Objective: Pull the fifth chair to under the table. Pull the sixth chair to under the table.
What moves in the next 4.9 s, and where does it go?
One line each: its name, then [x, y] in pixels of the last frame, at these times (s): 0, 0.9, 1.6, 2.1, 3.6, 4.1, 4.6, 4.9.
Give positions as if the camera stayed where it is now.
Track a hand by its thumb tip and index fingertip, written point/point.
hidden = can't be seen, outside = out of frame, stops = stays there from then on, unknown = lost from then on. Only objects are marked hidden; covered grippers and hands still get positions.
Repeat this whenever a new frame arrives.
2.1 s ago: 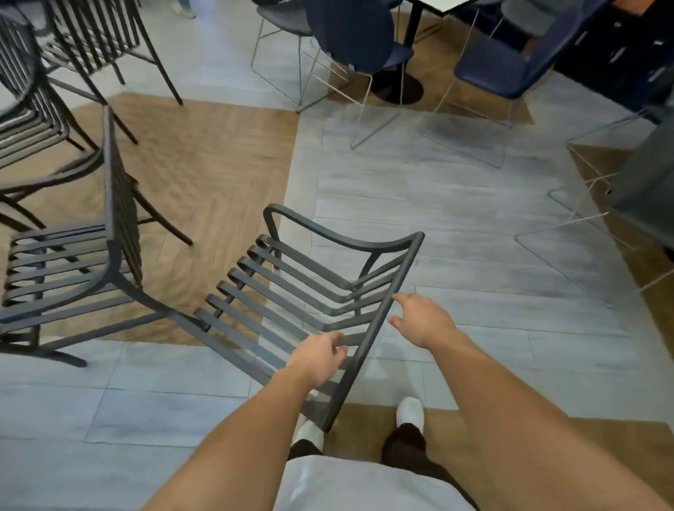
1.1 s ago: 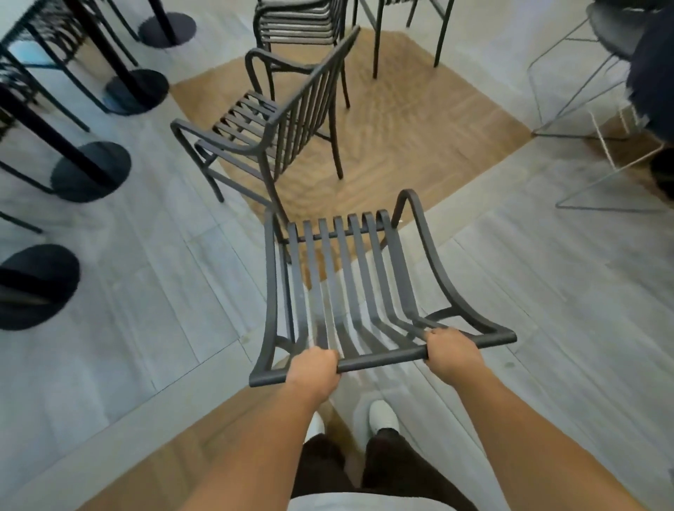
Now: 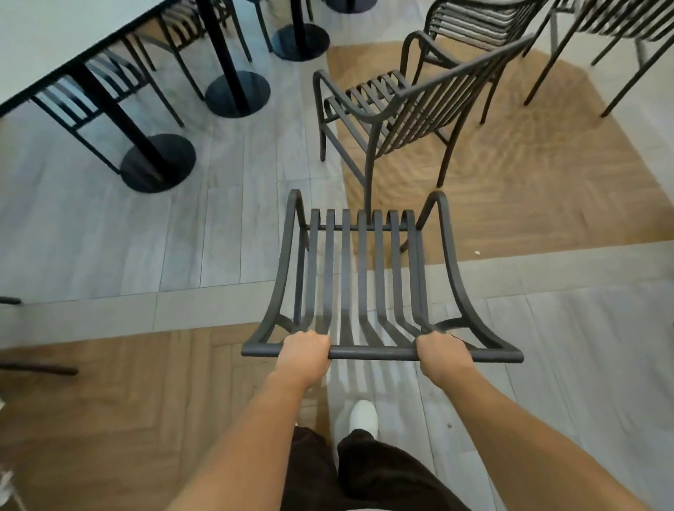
dark gray slatted armchair: [363, 295] [291, 273] [257, 222] [224, 194] [169, 145] [162, 144] [154, 140] [161, 128]
left hand: [323, 351]/[319, 350] [268, 325]/[268, 322] [215, 240]/[220, 240] [175, 188]/[178, 191] [113, 114]/[117, 119] [127, 88]/[120, 104] [147, 41]/[150, 54] [206, 40]/[205, 55]
right hand: [434, 352]/[426, 351] [352, 267]/[349, 269] [292, 185]/[292, 191] [245, 138]/[246, 144] [170, 71]/[172, 77] [166, 73]/[165, 74] [164, 22]/[179, 33] [226, 19]/[243, 31]

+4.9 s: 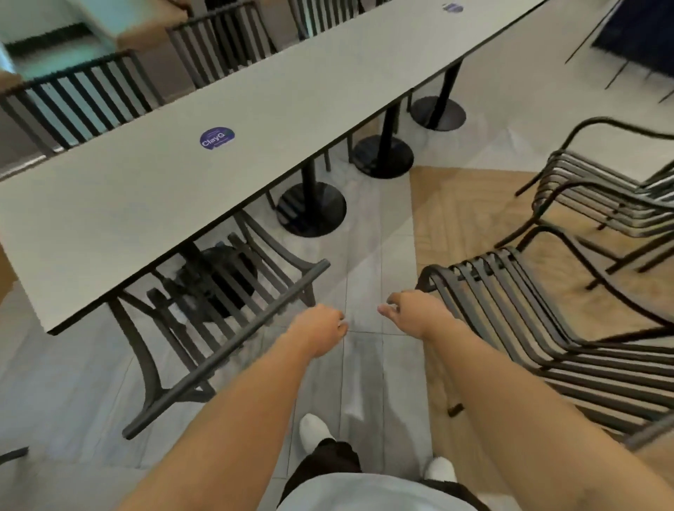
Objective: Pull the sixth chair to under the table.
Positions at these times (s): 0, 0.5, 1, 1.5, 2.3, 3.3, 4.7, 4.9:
dark gray slatted armchair: [548, 337] [548, 337] [530, 326] [527, 338] [510, 338] [463, 294] [374, 226] [370, 224]
left hand: [345, 319]/[336, 325] [545, 415]/[526, 415] outside outside/[673, 387] outside/[658, 409] [601, 322]/[590, 305] [433, 191]/[430, 185] [419, 189]/[417, 182]
right hand: [381, 303]/[391, 300] [622, 407]/[620, 412] outside outside outside [635, 279]/[627, 282] [464, 159]/[458, 165] [453, 158]/[447, 162]

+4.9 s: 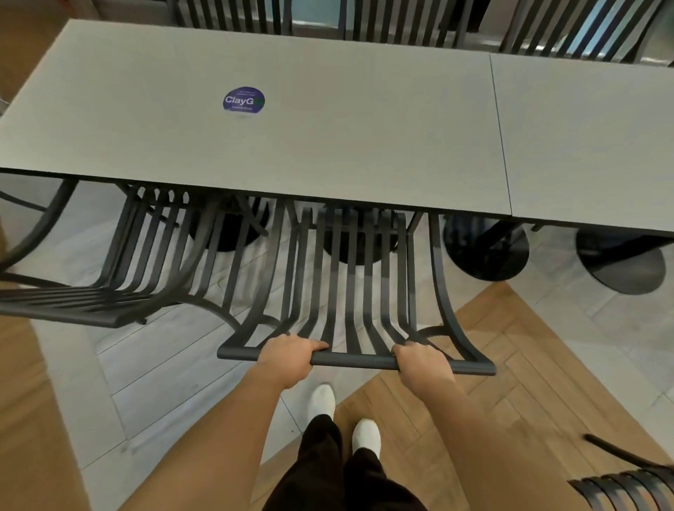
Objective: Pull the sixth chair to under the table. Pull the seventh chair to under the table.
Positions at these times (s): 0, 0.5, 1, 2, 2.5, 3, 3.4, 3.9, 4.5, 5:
dark gray slatted armchair: [627, 492] [627, 492] [627, 492] [627, 492] [627, 492] [627, 492] outside outside outside outside
left hand: [305, 352]/[328, 338] [327, 359]/[327, 330] [425, 364]/[424, 347] outside outside outside outside outside outside outside
right hand: [405, 361]/[399, 355] [385, 361]/[389, 348] [460, 380]/[464, 365] outside outside outside outside outside outside outside

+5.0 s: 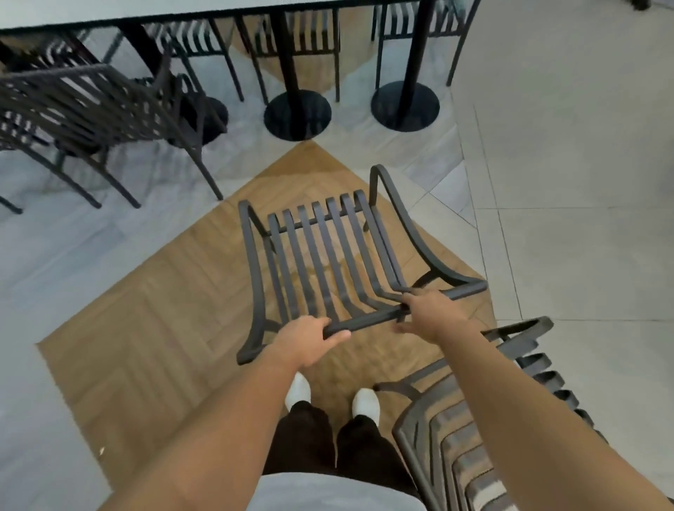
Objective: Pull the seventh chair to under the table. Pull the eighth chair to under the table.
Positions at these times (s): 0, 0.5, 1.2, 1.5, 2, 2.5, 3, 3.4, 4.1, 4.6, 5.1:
dark gray slatted armchair: [337, 274] [338, 280] [288, 238] [283, 218] [277, 179] [277, 147] [276, 128] [277, 123] [276, 107] [290, 95] [290, 95]
left hand: [350, 330]/[327, 321] [302, 333]/[323, 314] [206, 263]/[234, 250] [194, 223]/[219, 215] [195, 150]/[214, 145] [192, 99]/[212, 96] [197, 67]/[214, 67] [199, 53]/[218, 53] [222, 49]/[229, 49] [255, 42]/[254, 49] [314, 122]/[311, 128]
right hand: [391, 326]/[399, 299] [406, 303]/[402, 302] [305, 242]/[306, 245] [287, 210]/[288, 213] [271, 141]/[274, 146] [265, 93]/[267, 100] [264, 63]/[266, 70] [265, 56]/[266, 62] [258, 46]/[264, 47] [279, 65]/[285, 76] [318, 163]/[320, 178]

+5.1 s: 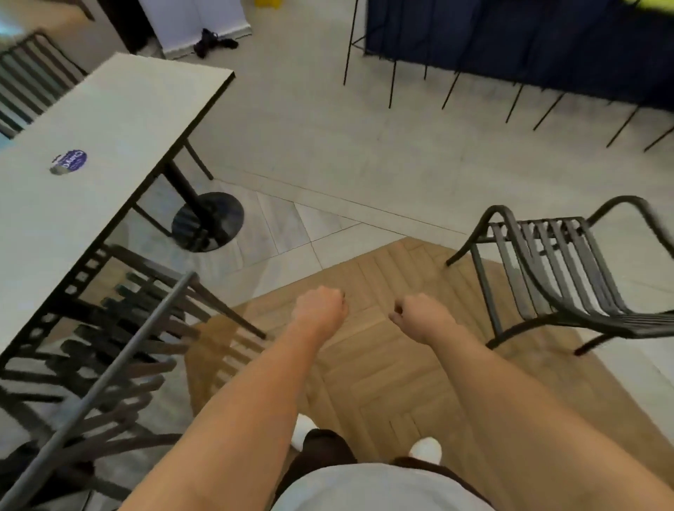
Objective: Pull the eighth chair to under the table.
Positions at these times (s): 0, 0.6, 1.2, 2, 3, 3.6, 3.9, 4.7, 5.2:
dark gray slatted armchair: [574, 279] [574, 279] [574, 279] [584, 277] [579, 285] [571, 290] [555, 293] [542, 298] [503, 282]
left hand: [344, 297]/[335, 304] [569, 347]/[544, 346] outside/[657, 306] outside outside outside outside outside/[661, 319] [613, 321]/[590, 299]
right hand: [392, 311]/[400, 317] [612, 376]/[611, 384] outside outside outside outside outside outside [618, 252]/[611, 254]

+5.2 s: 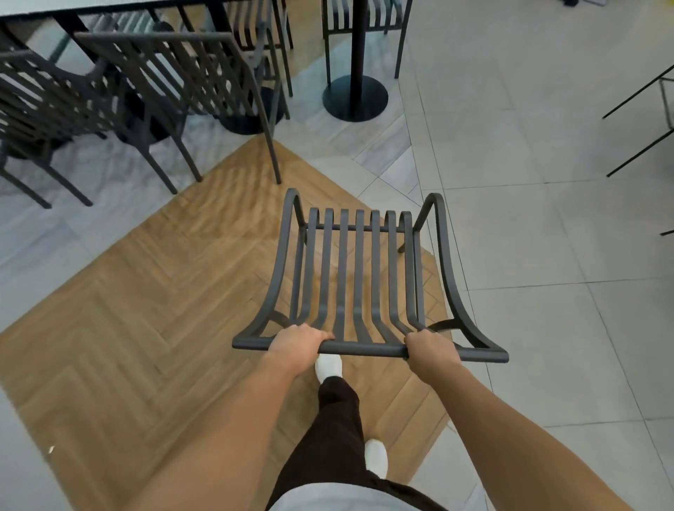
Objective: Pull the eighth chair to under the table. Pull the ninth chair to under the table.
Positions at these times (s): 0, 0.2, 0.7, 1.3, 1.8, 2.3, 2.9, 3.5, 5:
dark gray slatted armchair: [358, 287] [355, 245] [357, 162] [374, 77] [367, 29] [371, 3] outside outside hidden
left hand: [308, 343]/[335, 329] [312, 300]/[339, 289] [318, 206]/[344, 204] [343, 114]/[362, 114] [344, 61]/[358, 63] [349, 31]/[363, 34] [367, 23]/[367, 21] outside outside
right hand: [411, 353]/[410, 350] [413, 306]/[411, 305] [411, 211]/[408, 213] [422, 114]/[420, 120] [413, 64]/[409, 71] [414, 37]/[413, 41] [406, 23]/[414, 26] outside outside

